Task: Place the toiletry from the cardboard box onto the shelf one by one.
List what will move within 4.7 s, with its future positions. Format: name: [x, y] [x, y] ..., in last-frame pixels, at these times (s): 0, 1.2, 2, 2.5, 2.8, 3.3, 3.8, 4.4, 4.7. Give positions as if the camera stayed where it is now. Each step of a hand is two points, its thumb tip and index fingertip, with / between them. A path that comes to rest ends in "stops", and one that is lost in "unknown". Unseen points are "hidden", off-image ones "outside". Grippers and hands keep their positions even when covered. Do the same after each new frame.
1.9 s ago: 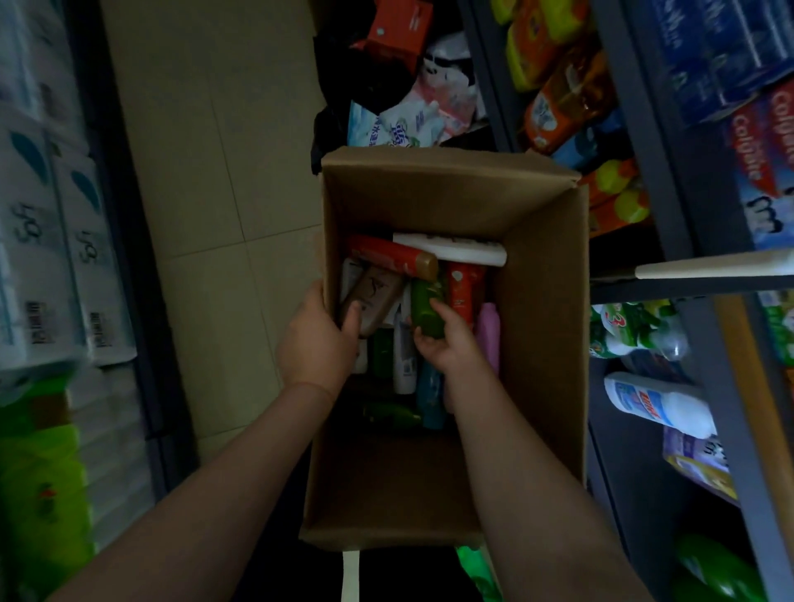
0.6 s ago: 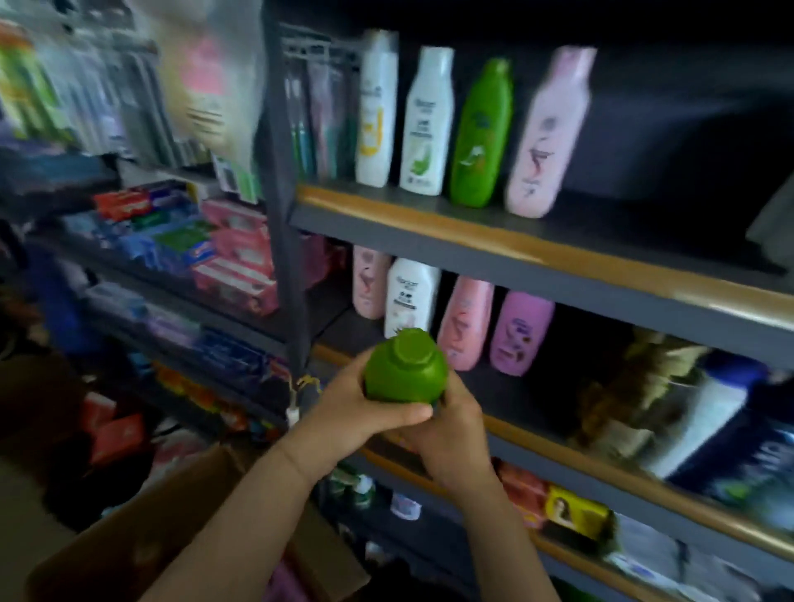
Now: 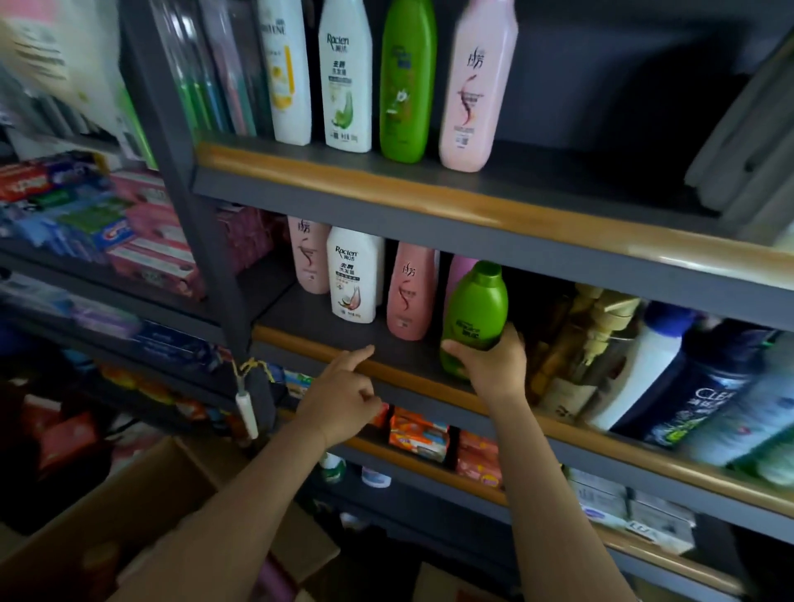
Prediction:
red bottle with gold cap: [93, 583] [93, 583] [93, 583] [73, 587] [59, 594] [103, 522] [66, 306] [599, 142] [581, 76]
left hand: [381, 396]/[370, 415] [326, 416]/[333, 407] outside outside outside [133, 534]/[89, 494] [39, 203]/[161, 195] [396, 200]/[399, 148] [393, 197]/[400, 149]
right hand: [441, 341]/[484, 322] [356, 371]/[354, 367] [103, 568]/[114, 554] [73, 565]/[98, 557] [68, 573]/[88, 558] [98, 477]/[136, 493] [137, 369]/[172, 368] [469, 185]/[509, 144] [503, 125]/[550, 115]

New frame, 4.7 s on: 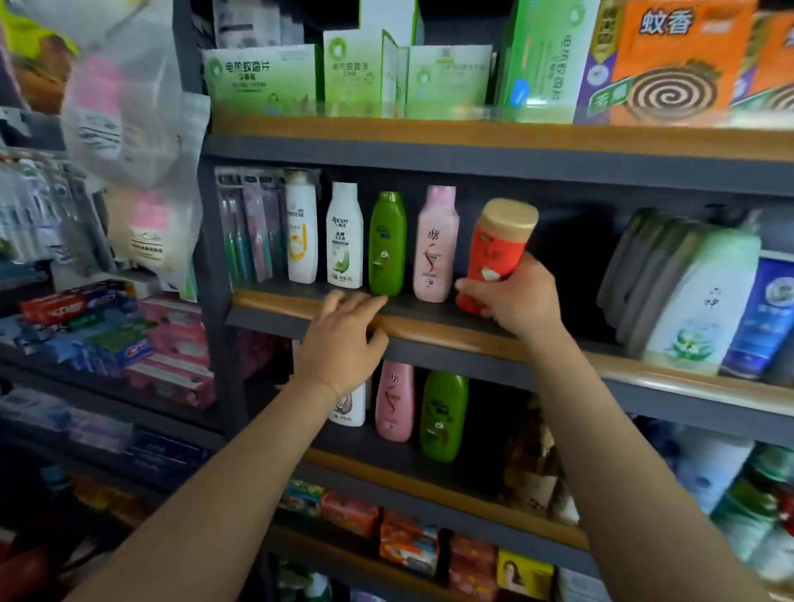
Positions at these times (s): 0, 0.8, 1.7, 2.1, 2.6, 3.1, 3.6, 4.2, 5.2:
red bottle with gold cap: [495, 256] [484, 247] hidden hidden hidden hidden hidden [464, 256] hidden
red bottle with gold cap: outside outside outside outside outside outside outside [243, 408] [483, 253]
left hand: [378, 328]/[383, 293] [380, 327]/[382, 303] outside outside outside outside outside [228, 381]/[267, 373] [431, 328]/[428, 303]
right hand: [450, 283]/[483, 272] [474, 264]/[515, 244] outside outside outside outside outside [226, 449]/[233, 412] [470, 274]/[485, 250]

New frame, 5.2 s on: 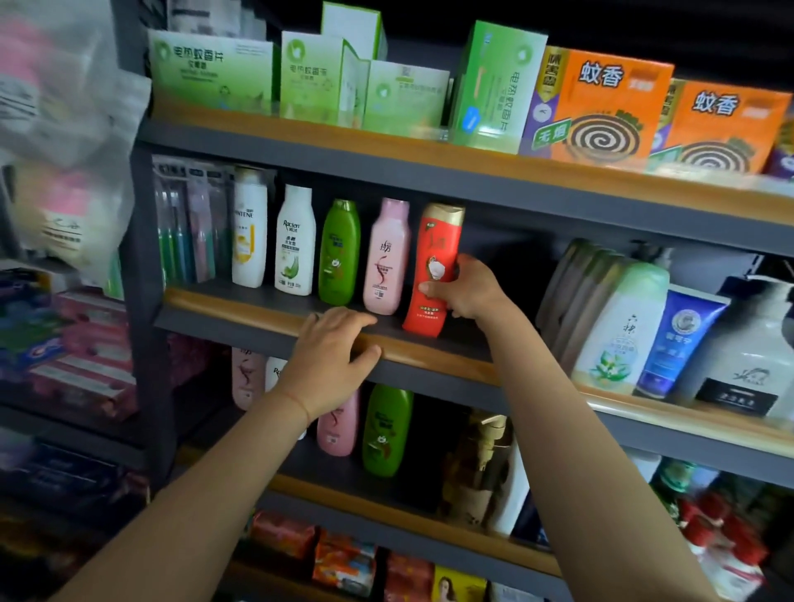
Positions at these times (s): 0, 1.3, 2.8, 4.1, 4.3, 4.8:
red bottle with gold cap: outside outside outside [459, 261] [450, 273] [439, 271]
left hand: [377, 341]/[376, 316] outside outside [390, 337]/[384, 329] stops
right hand: [419, 289]/[436, 267] outside outside [426, 278]/[458, 266] [419, 284]/[456, 280] [412, 300]/[457, 292]

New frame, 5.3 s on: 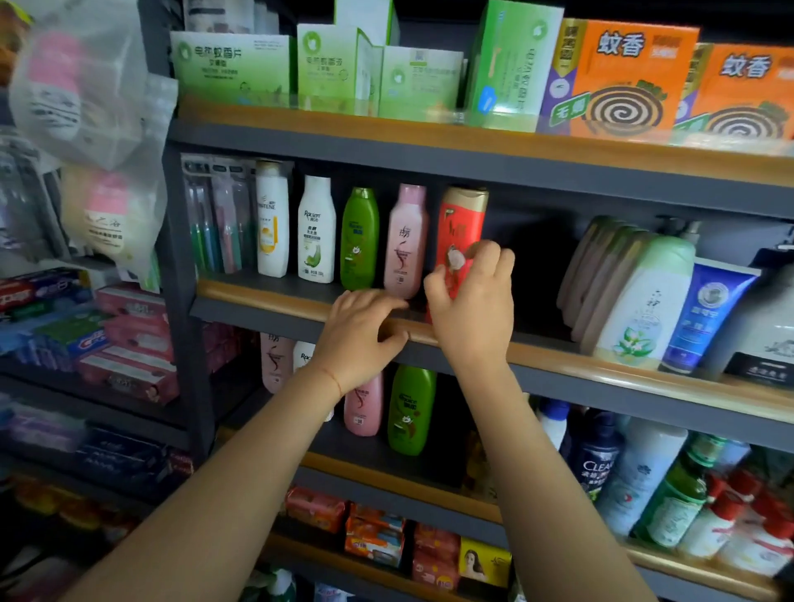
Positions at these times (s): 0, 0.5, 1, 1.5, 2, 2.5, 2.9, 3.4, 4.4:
bright purple-pink bottle: outside outside outside outside outside [224, 345] [309, 330] [347, 392] [405, 413]
left hand: [407, 327]/[407, 299] outside outside outside [50, 587]/[81, 577] [254, 418]/[241, 374] [275, 359]/[268, 321] [334, 412]/[337, 386] [397, 443]/[387, 424]
right hand: [439, 267]/[466, 262] [170, 582]/[173, 600] outside outside [65, 574]/[64, 586] [214, 378]/[225, 322] [297, 373]/[307, 310] [331, 429]/[345, 380] [399, 455]/[431, 430]

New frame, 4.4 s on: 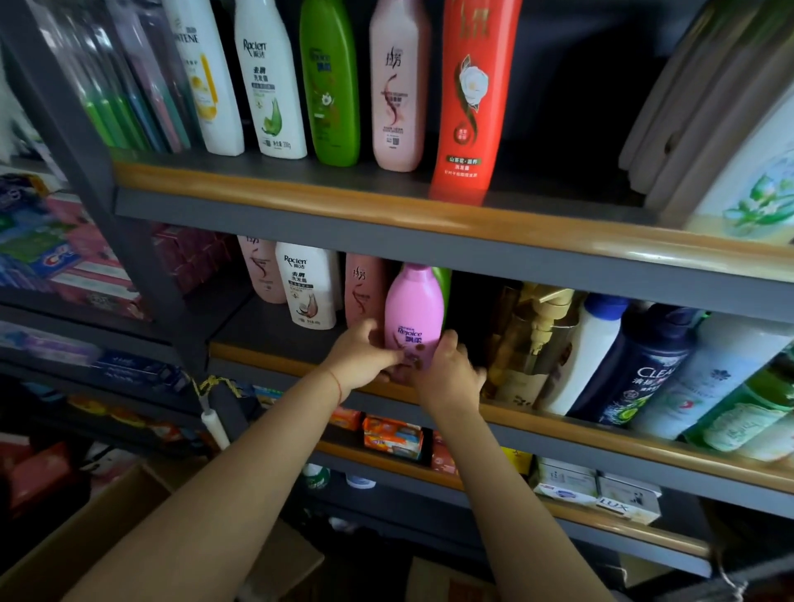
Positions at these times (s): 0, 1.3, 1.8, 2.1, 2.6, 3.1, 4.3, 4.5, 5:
pale pink bottle: outside outside outside outside outside outside [315, 102] [351, 43] [357, 76]
left hand: [405, 353]/[394, 331] outside outside outside outside outside/[78, 597] [243, 156]/[250, 117] [300, 172]/[297, 120] [366, 104]/[354, 76]
right hand: [409, 364]/[446, 335] [173, 542]/[183, 556] outside outside outside [90, 553]/[105, 569] [277, 156]/[310, 94] [325, 113]/[374, 60] [359, 120]/[390, 98]

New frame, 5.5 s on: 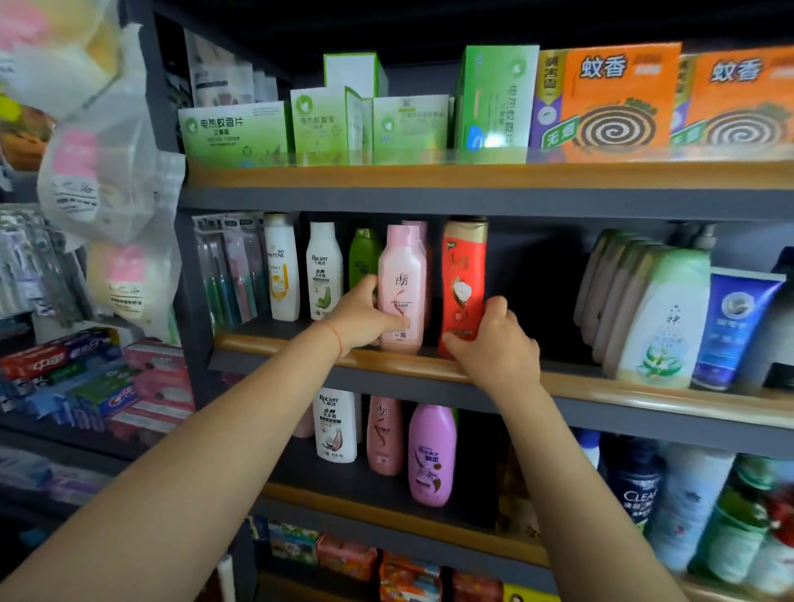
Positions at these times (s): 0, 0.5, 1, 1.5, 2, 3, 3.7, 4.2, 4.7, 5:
red bottle with gold cap: [463, 287] [462, 288] [462, 288] [455, 310] stops
beige-brown bottle: outside outside outside outside outside outside outside [275, 420] [358, 428] [315, 414]
left hand: [408, 322]/[396, 290] [410, 320]/[401, 284] [412, 317]/[394, 281] [197, 497]/[208, 486] outside outside outside/[5, 573] [301, 432]/[283, 412] [384, 468]/[353, 421] [343, 441]/[314, 404]
right hand: [448, 333]/[486, 315] [456, 328]/[488, 310] [455, 327]/[489, 306] [236, 456]/[238, 464] outside outside outside [262, 500]/[266, 443] [357, 481]/[362, 447] [315, 462]/[321, 422]

